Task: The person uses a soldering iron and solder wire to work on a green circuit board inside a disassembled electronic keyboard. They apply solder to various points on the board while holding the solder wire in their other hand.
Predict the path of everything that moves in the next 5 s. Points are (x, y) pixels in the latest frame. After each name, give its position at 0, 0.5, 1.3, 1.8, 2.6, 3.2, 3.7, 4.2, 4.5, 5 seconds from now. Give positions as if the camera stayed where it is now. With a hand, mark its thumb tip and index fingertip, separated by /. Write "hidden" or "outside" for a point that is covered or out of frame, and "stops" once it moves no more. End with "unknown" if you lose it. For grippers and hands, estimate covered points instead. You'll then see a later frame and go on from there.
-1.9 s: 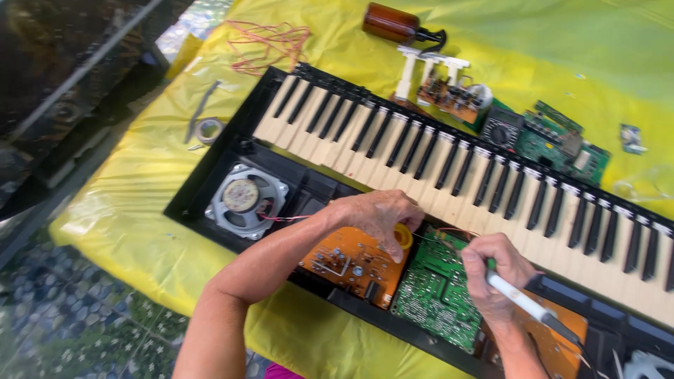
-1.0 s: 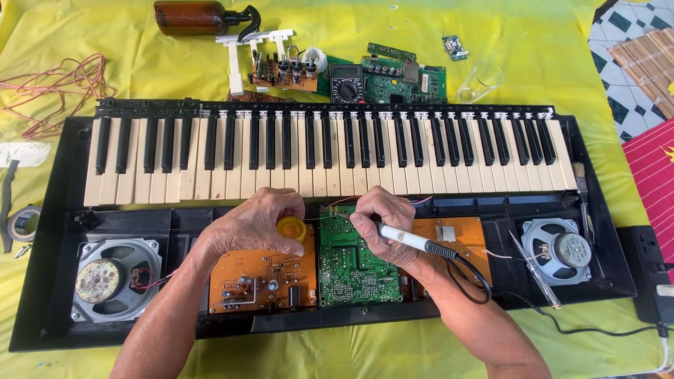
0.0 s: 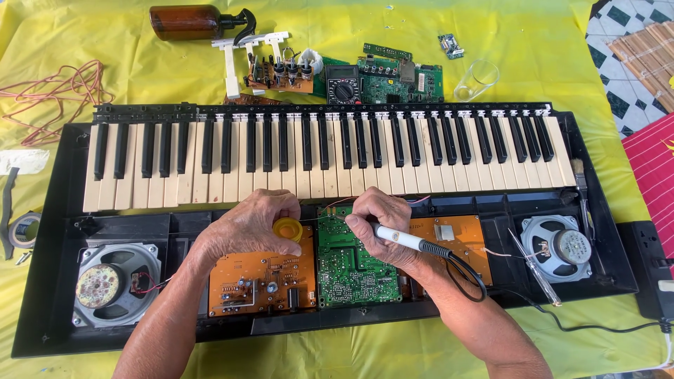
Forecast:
left hand: (299, 255)/(293, 225) (299, 254)/(292, 223) (301, 255)/(294, 227) (296, 262)/(289, 234) (296, 262)/(284, 236) (302, 264)/(295, 237) (301, 257)/(293, 228) stops

